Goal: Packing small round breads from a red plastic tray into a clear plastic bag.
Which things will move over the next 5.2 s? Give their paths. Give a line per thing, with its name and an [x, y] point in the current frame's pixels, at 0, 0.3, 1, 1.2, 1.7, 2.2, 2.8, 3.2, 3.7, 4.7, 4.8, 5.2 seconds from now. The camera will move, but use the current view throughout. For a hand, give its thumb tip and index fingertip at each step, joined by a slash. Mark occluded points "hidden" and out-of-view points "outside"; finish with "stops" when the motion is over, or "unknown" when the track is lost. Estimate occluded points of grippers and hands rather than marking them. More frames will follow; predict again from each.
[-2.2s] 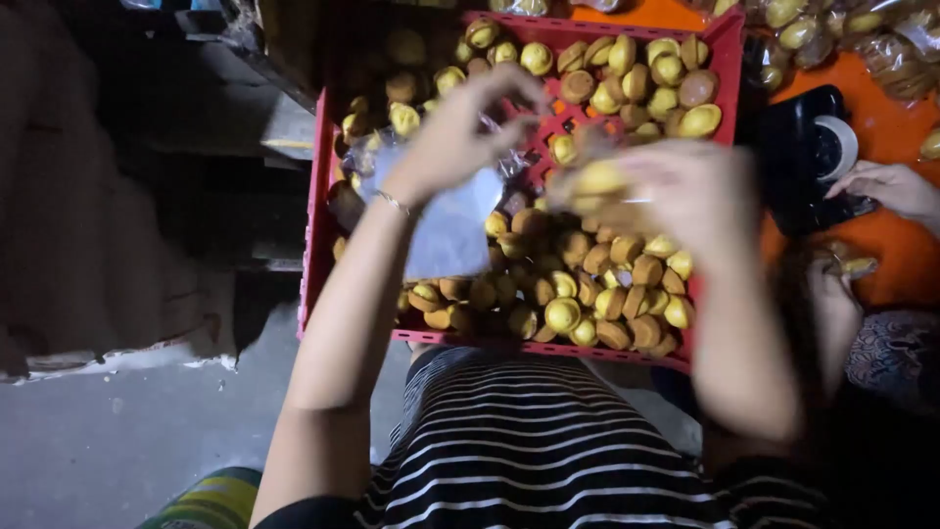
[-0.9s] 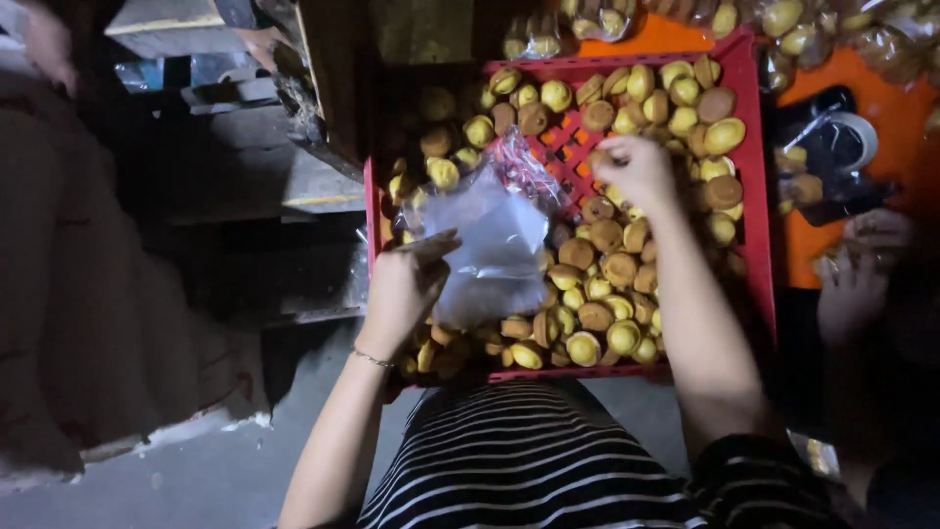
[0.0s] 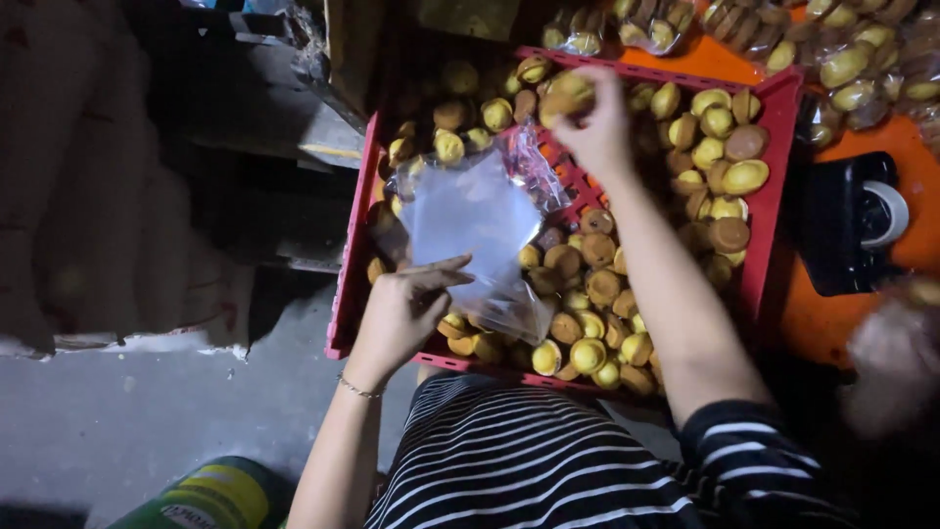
clear plastic bag: [496, 301] [520, 307] [502, 275] [519, 269] [535, 269] [573, 279] [657, 291] [824, 251] [834, 240] stops
clear plastic bag: hidden hidden hidden hidden hidden hidden hidden [468, 222] [454, 222] [515, 270] [536, 282] [550, 308]
handful of small round breads: [566, 97] [716, 127] [534, 248] [505, 242] [524, 267] [581, 294] [640, 278] [816, 259] [818, 244] [818, 244] [818, 244] hidden
handful of small round breads: hidden hidden hidden hidden hidden hidden hidden hidden hidden [689, 107] [668, 104] [646, 100]
left hand: [444, 297]/[473, 282] [453, 292]/[491, 284] [539, 283]/[554, 226] [535, 312]/[548, 300] [511, 275]/[539, 228] [545, 277]/[572, 223] [610, 243]/[620, 234] [457, 162]/[457, 166] [444, 164]/[466, 158] [467, 218]/[484, 228] [483, 238]/[506, 240] [506, 271]/[524, 280]
right hand: [556, 120]/[575, 78] [703, 132]/[751, 106] [535, 274]/[537, 232] [495, 265]/[513, 220] [642, 249]/[661, 219] [600, 233]/[588, 220] [626, 253]/[635, 252] [841, 248]/[847, 225] [466, 177]/[467, 170] [680, 108]/[700, 95] [648, 101]/[668, 96] [624, 108]/[642, 83]

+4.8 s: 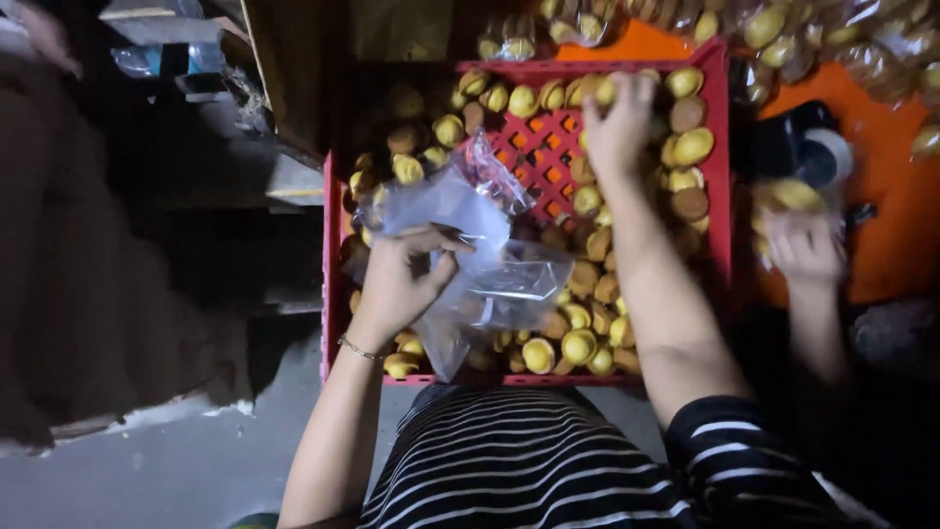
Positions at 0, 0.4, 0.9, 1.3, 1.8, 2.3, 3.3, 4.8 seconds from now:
clear plastic bag: [511, 287] [529, 309] [505, 317] [466, 306] [479, 274] [487, 279] [571, 296] [780, 142]
handful of small round breads: [609, 91] [587, 91] [628, 107] [600, 133] [517, 165] [454, 260] [563, 299] hidden
left hand: [452, 253]/[474, 251] [481, 281]/[500, 286] [450, 292]/[476, 295] [416, 278]/[446, 282] [465, 259]/[475, 248] [488, 293]/[495, 270] [561, 329]/[573, 274] [459, 203]/[468, 251]
right hand: [590, 92]/[607, 84] [569, 103]/[580, 77] [605, 125]/[637, 87] [589, 153]/[606, 114] [489, 196]/[536, 128] [500, 296]/[496, 275] [626, 289]/[617, 268] [766, 151]/[799, 118]

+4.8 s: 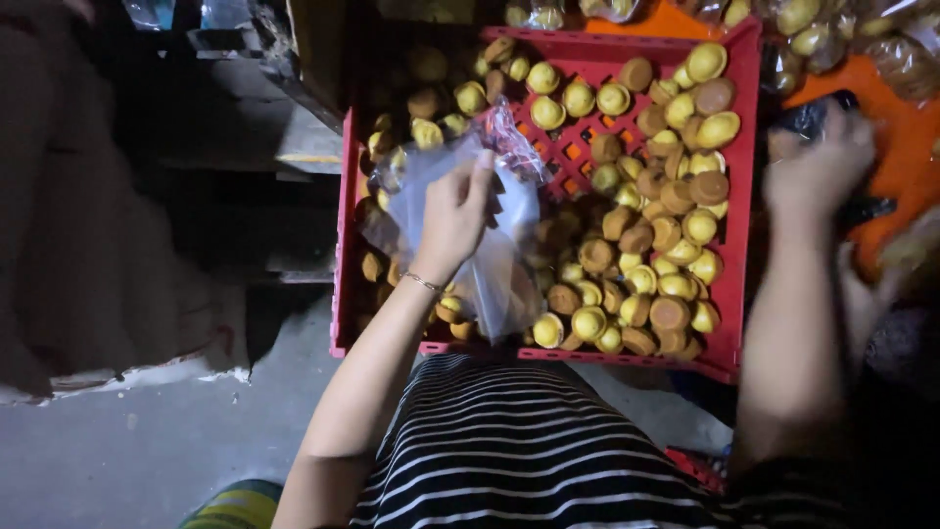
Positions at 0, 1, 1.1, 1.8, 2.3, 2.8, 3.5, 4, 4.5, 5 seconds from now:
clear plastic bag: [496, 264] [449, 233] [454, 246] [508, 295] [516, 327] [530, 298] [462, 301] [431, 291] [456, 276] [551, 293]
handful of small round breads: hidden [631, 260] [646, 243] [586, 245] [597, 245] [564, 207] [425, 271] [440, 295] [460, 291] hidden
left hand: [487, 157]/[490, 210] [385, 213]/[418, 214] [402, 225]/[432, 227] [419, 281]/[462, 274] [428, 314]/[462, 293] [485, 295]/[511, 271] [462, 346]/[501, 294] [429, 320]/[452, 256] [447, 320]/[477, 245] [535, 303]/[551, 283]
right hand: [792, 134]/[830, 101] [625, 276]/[641, 265] [639, 243]/[668, 222] [596, 270]/[580, 237] [598, 267]/[589, 235] [567, 242]/[573, 207] [525, 264]/[529, 242] [526, 252]/[538, 234] [518, 306]/[528, 290] [540, 305]/[551, 279]

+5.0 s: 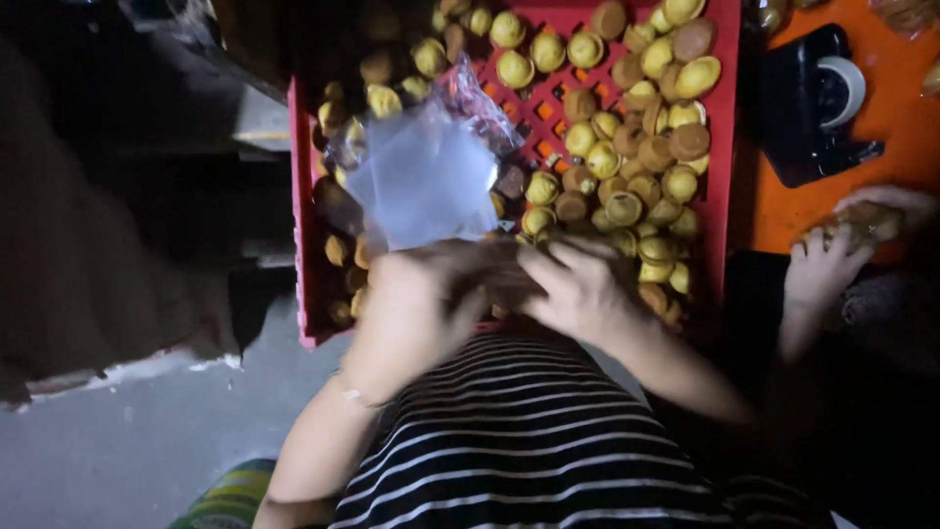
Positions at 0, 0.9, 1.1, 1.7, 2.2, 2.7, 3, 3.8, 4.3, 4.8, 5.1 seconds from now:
clear plastic bag: [499, 279] [777, 80] [777, 80] hidden hidden hidden hidden hidden hidden hidden hidden
clear plastic bag: hidden [487, 256] [470, 303] [387, 298] [405, 301] [456, 304] [485, 303] [467, 273] [472, 263] [469, 260] [488, 266]
handful of small round breads: hidden hidden hidden [609, 192] [517, 166] [539, 153] [536, 143] [524, 162] [454, 230] [457, 261] [475, 257]
left hand: [492, 287]/[507, 264] [477, 245]/[483, 238] [442, 260]/[469, 250] [362, 246]/[379, 252] [379, 262]/[402, 267] [411, 285]/[441, 277] [429, 287]/[461, 273] [434, 266]/[451, 240] [487, 312]/[522, 276] [451, 290]/[466, 236] [469, 293]/[487, 231]
right hand: [504, 284]/[512, 258] [501, 234]/[502, 231] [476, 259]/[478, 231] [611, 216]/[603, 191] [517, 186]/[504, 163] [529, 170]/[528, 140] [530, 164]/[524, 127] [533, 179]/[516, 154] [464, 258]/[463, 212] [549, 262]/[578, 227] [537, 267]/[548, 242]

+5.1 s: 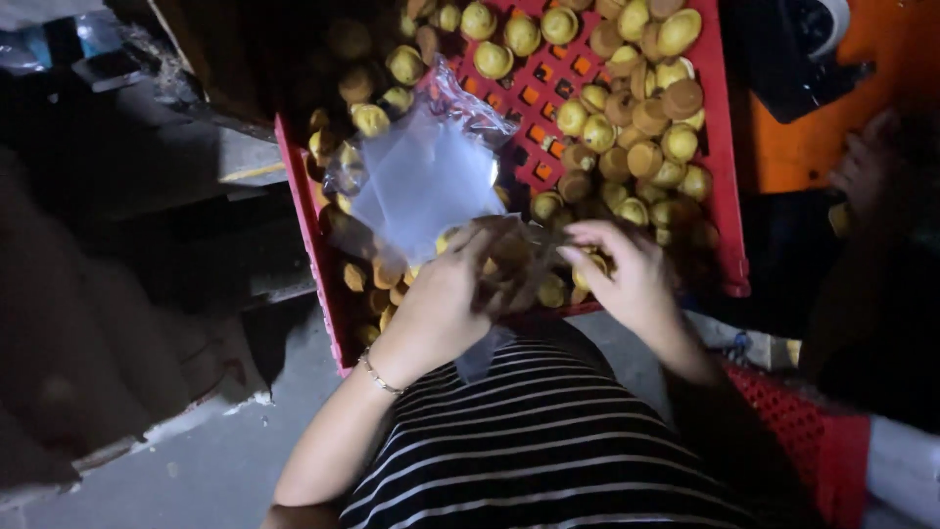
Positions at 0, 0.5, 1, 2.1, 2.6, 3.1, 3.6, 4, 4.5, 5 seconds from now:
clear plastic bag: [517, 264] [549, 259] [775, 116] hidden hidden hidden hidden hidden hidden hidden
clear plastic bag: hidden hidden [495, 280] [456, 276] [385, 275] [442, 311] [519, 351] [543, 315] [521, 282] [460, 295]
clear plastic bag: hidden hidden hidden hidden hidden hidden [509, 423] [517, 411] [548, 391] [468, 388]
handful of small round breads: [507, 260] [652, 186] [773, 124] hidden hidden hidden hidden hidden hidden hidden
handful of small round breads: hidden hidden hidden hidden [604, 235] [564, 219] [576, 187] [581, 261] [483, 254] [461, 287]
left hand: [509, 297]/[513, 231] [565, 304]/[569, 239] [466, 221]/[465, 219] [429, 251]/[431, 241] [326, 251]/[340, 248] [374, 288]/[394, 283] [450, 324]/[487, 312] [499, 323]/[514, 300] [522, 319]/[570, 282] [448, 326]/[456, 269]
right hand: [563, 255]/[569, 228] [545, 282]/[545, 263] [812, 69]/[826, 78] [529, 308]/[512, 294] [608, 242]/[603, 211] [556, 236]/[569, 193] [569, 218]/[572, 168] [599, 250]/[566, 233] [482, 298]/[474, 244] [552, 210]/[553, 187]

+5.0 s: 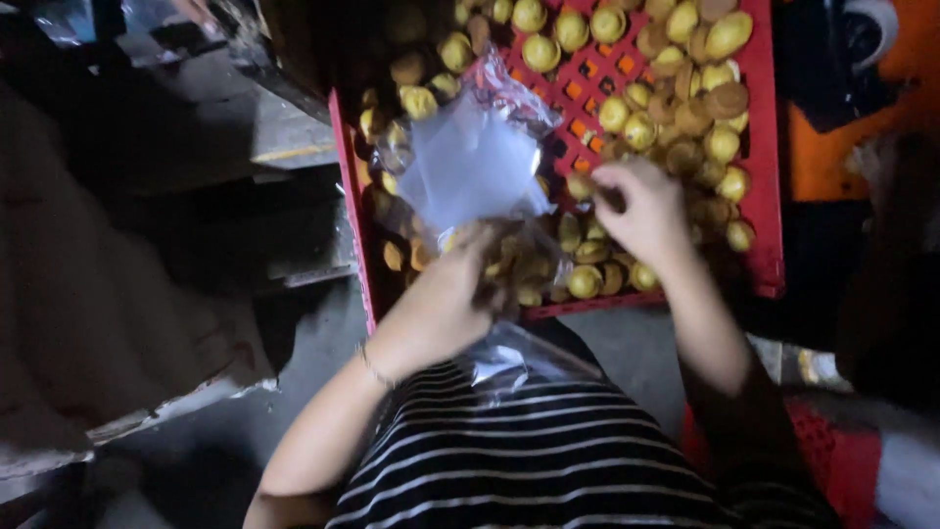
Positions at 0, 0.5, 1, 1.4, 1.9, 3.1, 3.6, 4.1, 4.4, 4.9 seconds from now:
clear plastic bag: [521, 264] [538, 252] [583, 222] [840, 50] [820, 60] stops
clear plastic bag: [521, 360] [555, 349] [593, 320] [554, 263] [598, 251] [520, 308] [570, 296] [614, 315] [617, 279] [494, 270]
handful of small round breads: [514, 262] [538, 247] [578, 215] [833, 51] [803, 65] stops
handful of small round breads: hidden hidden hidden hidden hidden [602, 195] [662, 146] [615, 210] [622, 189] [486, 268]
left hand: [503, 297]/[513, 242] [531, 283]/[547, 209] [590, 227]/[594, 224] [534, 261]/[536, 249] [563, 233]/[559, 212] [439, 304]/[467, 304] [492, 309]/[518, 305] [558, 313]/[583, 300] [589, 273]/[586, 239] [464, 318]/[474, 232]
right hand: [592, 199]/[595, 176] [566, 251]/[566, 228] [598, 240]/[611, 192] [896, 6]/[890, 8] [583, 223]/[582, 212] [592, 213]/[608, 180] [648, 159]/[670, 126] [629, 226]/[602, 210] [607, 225]/[618, 148] [539, 244]/[533, 241]

